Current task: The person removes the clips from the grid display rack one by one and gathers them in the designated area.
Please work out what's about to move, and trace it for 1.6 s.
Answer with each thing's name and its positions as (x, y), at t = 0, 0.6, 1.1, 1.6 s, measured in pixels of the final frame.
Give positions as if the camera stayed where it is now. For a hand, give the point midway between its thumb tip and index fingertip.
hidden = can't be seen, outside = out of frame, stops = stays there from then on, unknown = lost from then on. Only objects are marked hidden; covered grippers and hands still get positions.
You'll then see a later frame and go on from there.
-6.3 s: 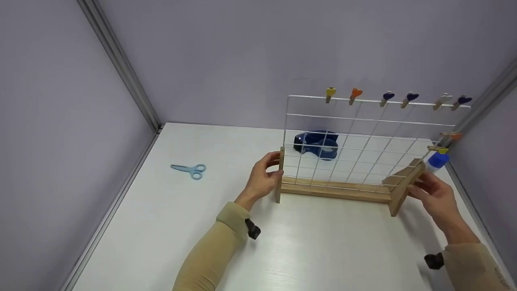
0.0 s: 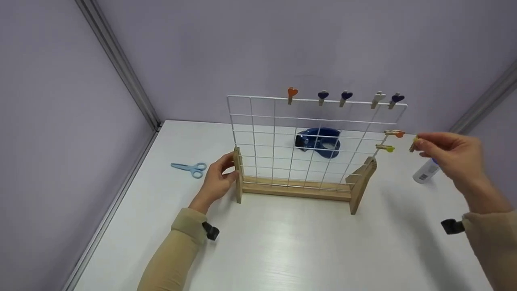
yellow heart clip: (414, 144) (377, 190) stops
right hand: (414, 139) (378, 182) (378, 184) (386, 175)

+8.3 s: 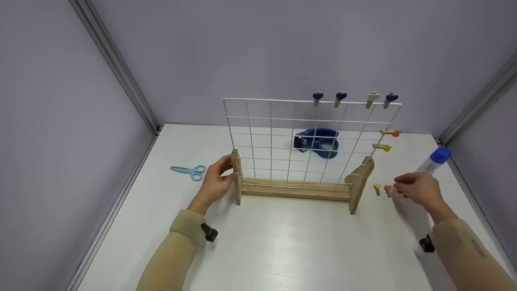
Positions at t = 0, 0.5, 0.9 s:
right hand: (394, 181) (408, 156) (413, 121)

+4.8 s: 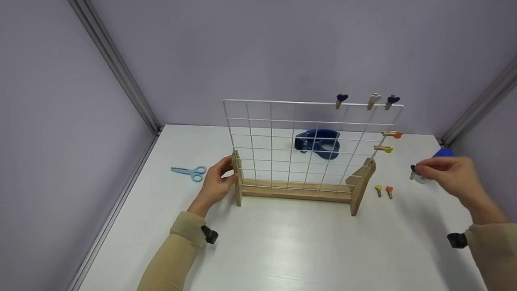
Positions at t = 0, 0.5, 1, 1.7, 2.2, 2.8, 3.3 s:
dark blue heart clip: (414, 171) (400, 193) stops
right hand: (414, 166) (401, 187) (401, 187) (408, 183) (412, 157) (419, 113) (375, 90)

